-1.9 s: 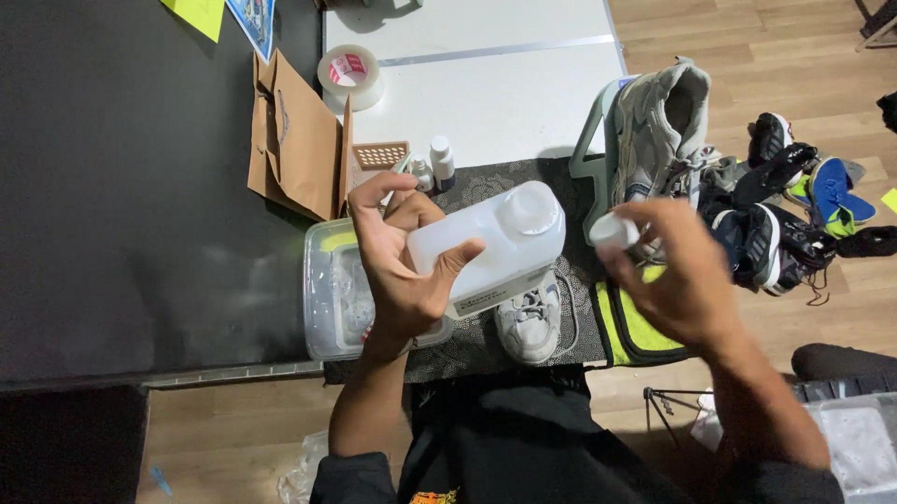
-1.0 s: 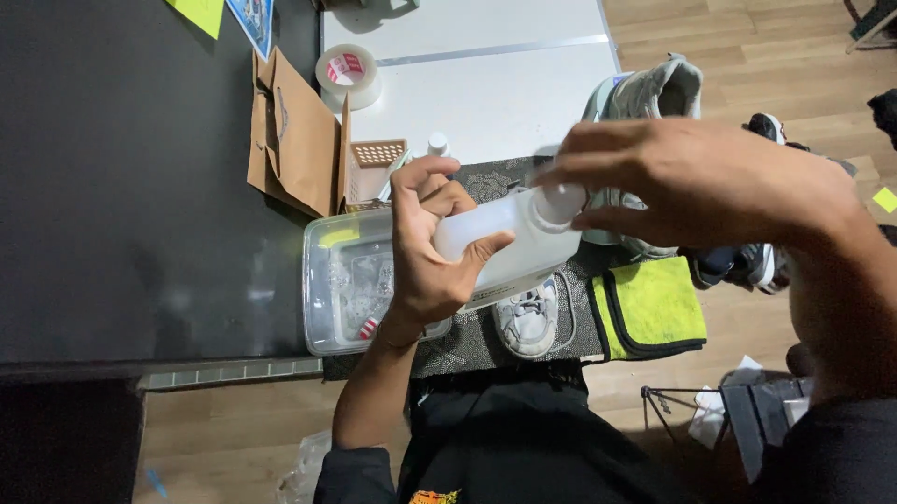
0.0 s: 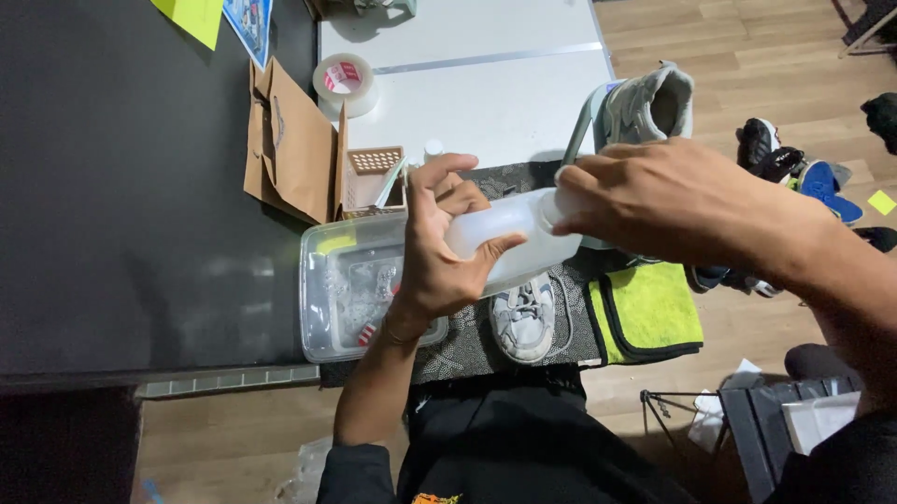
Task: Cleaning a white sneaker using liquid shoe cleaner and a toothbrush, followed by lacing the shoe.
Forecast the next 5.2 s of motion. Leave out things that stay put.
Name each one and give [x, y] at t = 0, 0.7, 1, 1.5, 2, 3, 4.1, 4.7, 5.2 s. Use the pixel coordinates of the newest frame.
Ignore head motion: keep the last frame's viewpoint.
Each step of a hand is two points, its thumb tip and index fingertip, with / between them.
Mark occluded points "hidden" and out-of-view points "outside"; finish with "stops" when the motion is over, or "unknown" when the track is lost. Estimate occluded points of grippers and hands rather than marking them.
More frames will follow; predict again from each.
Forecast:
translucent shoe cleaner jug: [513, 242] [520, 191] [534, 154] [531, 106] [520, 143] [506, 158] stops
white jug screw cap: [566, 202] [576, 152] [593, 105] [573, 58] [550, 108] [544, 120] stops
left hand: [526, 238]/[470, 168] [529, 180]/[467, 100] [540, 141]/[486, 67] [532, 78]/[528, 37] [502, 121]/[508, 104] [466, 131]/[464, 84] [462, 369]/[467, 363] [472, 343]/[465, 332] [467, 347]/[457, 337]
right hand: [573, 229]/[583, 192] [587, 178]/[571, 136] [571, 131]/[594, 91] [559, 65]/[582, 50] [535, 117]/[554, 102] [548, 127]/[559, 90] [404, 305]/[399, 290] [398, 308]/[398, 296] [389, 308]/[393, 295]

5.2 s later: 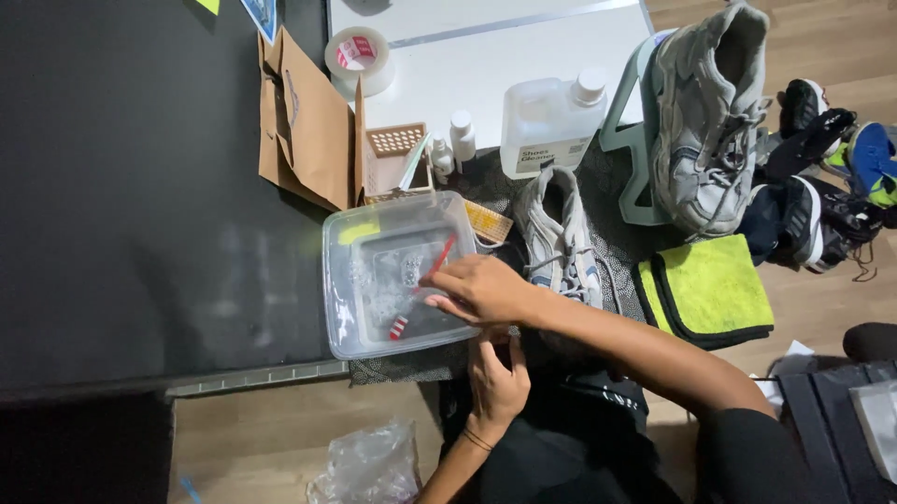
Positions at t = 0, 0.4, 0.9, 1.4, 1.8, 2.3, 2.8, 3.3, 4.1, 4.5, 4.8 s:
small white flip-top bottle with purple label: [462, 136] [461, 152] [456, 140] [406, 241] [368, 242] [344, 231] [378, 221] [433, 179] [390, 225] [399, 234] [424, 219]
left hand: [514, 341]/[502, 330] [507, 348]/[504, 325] [514, 384]/[520, 371] [415, 255]/[388, 215] [380, 242]/[355, 225] [367, 242]/[333, 211] [390, 224]/[358, 195] [397, 299]/[391, 287] [371, 305]/[305, 276] [350, 344]/[314, 331] [452, 383]/[446, 372]
right hand: [429, 301]/[433, 286] [478, 138]/[455, 117] [460, 125]/[472, 104] [398, 266]/[410, 225] [345, 247]/[388, 228] [376, 260]/[382, 209] [412, 245]/[402, 199] [413, 173]/[427, 135] [392, 238]/[387, 131] [400, 264]/[386, 196] [423, 243]/[451, 160]

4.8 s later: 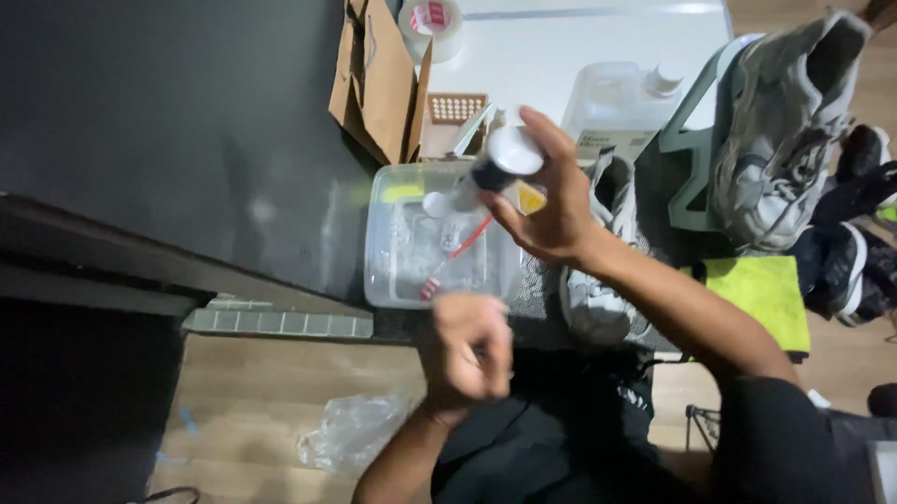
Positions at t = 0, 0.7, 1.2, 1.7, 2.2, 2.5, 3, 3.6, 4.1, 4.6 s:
small white flip-top bottle with purple label: [492, 168] [503, 146] [491, 121] [487, 115] [488, 113] [485, 118] [479, 125] [474, 136] [465, 143] [463, 149]
left hand: [495, 328]/[492, 315] [578, 384]/[579, 377] [579, 370]/[570, 371] [576, 369]/[570, 370] [579, 368]/[574, 371] [582, 370]/[578, 373] stops
right hand: [486, 193]/[534, 108] [503, 131]/[505, 128] [480, 106]/[475, 91] [476, 100]/[472, 90] [471, 107]/[466, 87] [469, 111]/[469, 98] [465, 115]/[464, 108] [455, 127]/[460, 125] [447, 134]/[449, 126] [446, 147]/[443, 125]

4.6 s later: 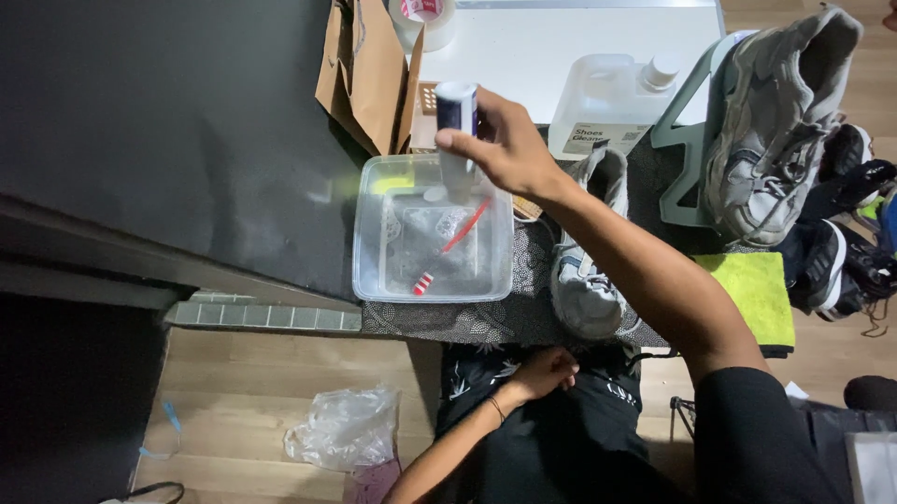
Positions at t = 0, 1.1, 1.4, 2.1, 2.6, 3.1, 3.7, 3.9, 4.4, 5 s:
small white flip-top bottle with purple label: [457, 139] [466, 136] [472, 135] [441, 175] [437, 175] [434, 181] [440, 169] [443, 151] [453, 136] [457, 145]
right hand: [439, 136]/[435, 113] [442, 116]/[455, 120] [459, 101]/[463, 116] [435, 187]/[439, 157] [435, 186]/[432, 158] [432, 193]/[434, 165] [435, 184]/[437, 152] [430, 160]/[437, 131] [435, 126]/[444, 119] [438, 140]/[453, 127]

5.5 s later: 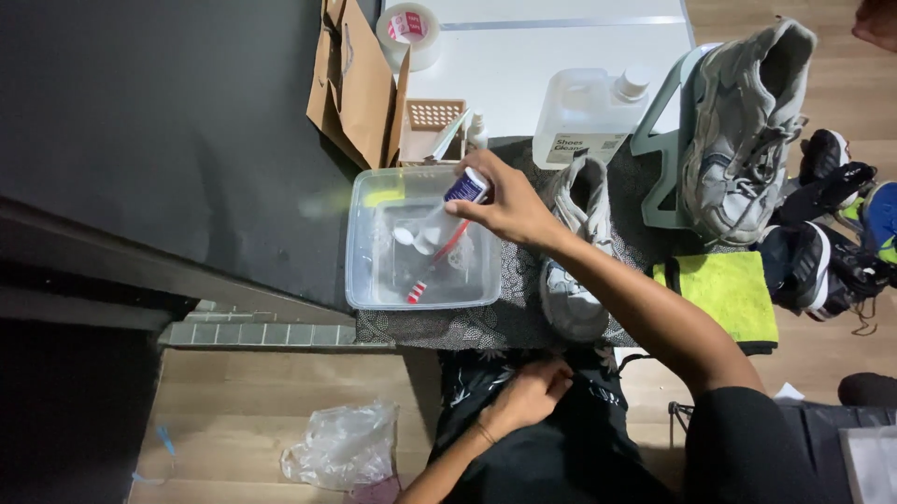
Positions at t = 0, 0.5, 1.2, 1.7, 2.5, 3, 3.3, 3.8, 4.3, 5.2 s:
small white flip-top bottle with purple label: [454, 207] [466, 233] [444, 248] [450, 236] [449, 253] [510, 157] [505, 127] [503, 144] stops
red and white toothbrush: [443, 255] [443, 255] [443, 255] [443, 255] [443, 255] [443, 255] [443, 255] [443, 255] [447, 233] [425, 216]
left hand: [566, 383]/[569, 377] [441, 307]/[404, 278] [415, 285]/[384, 251] [413, 273]/[384, 252] [422, 276]/[398, 257] [412, 280]/[386, 249] [413, 300]/[394, 277] [414, 312]/[400, 290] [417, 315]/[403, 296] [400, 343]/[398, 336]
right hand: [448, 208]/[458, 178] [465, 236]/[475, 207] [447, 262]/[449, 225] [456, 248]/[470, 215] [458, 268]/[459, 232] [502, 180]/[512, 139] [501, 144]/[510, 110] [502, 135]/[512, 131] [452, 213]/[447, 187] [443, 231]/[433, 228]

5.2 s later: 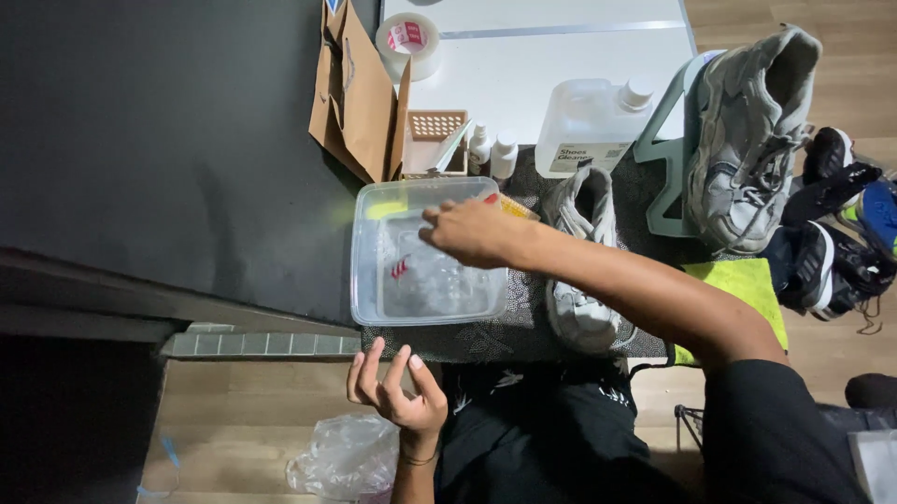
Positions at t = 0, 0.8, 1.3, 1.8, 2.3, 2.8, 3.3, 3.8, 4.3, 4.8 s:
red and white toothbrush: [435, 241] [472, 210] [477, 198] [461, 232] [462, 217] [492, 184] [506, 188] [569, 200] [695, 214] [700, 222]
left hand: [407, 359]/[404, 352] [486, 316]/[486, 317] [480, 322]/[482, 324] [481, 338]/[482, 328] [491, 347]/[494, 340] [498, 353]/[503, 345] [513, 364]/[520, 355] [593, 360]/[601, 344] [628, 239]/[602, 198] [603, 244]/[589, 197]
right hand: [447, 243]/[437, 239] [473, 205]/[464, 203] [480, 195]/[466, 192] [453, 230]/[455, 226] [448, 218]/[467, 222] [492, 178]/[490, 170] [496, 177]/[486, 173] [555, 218]/[545, 214] [663, 251]/[658, 239] [651, 260]/[639, 231]

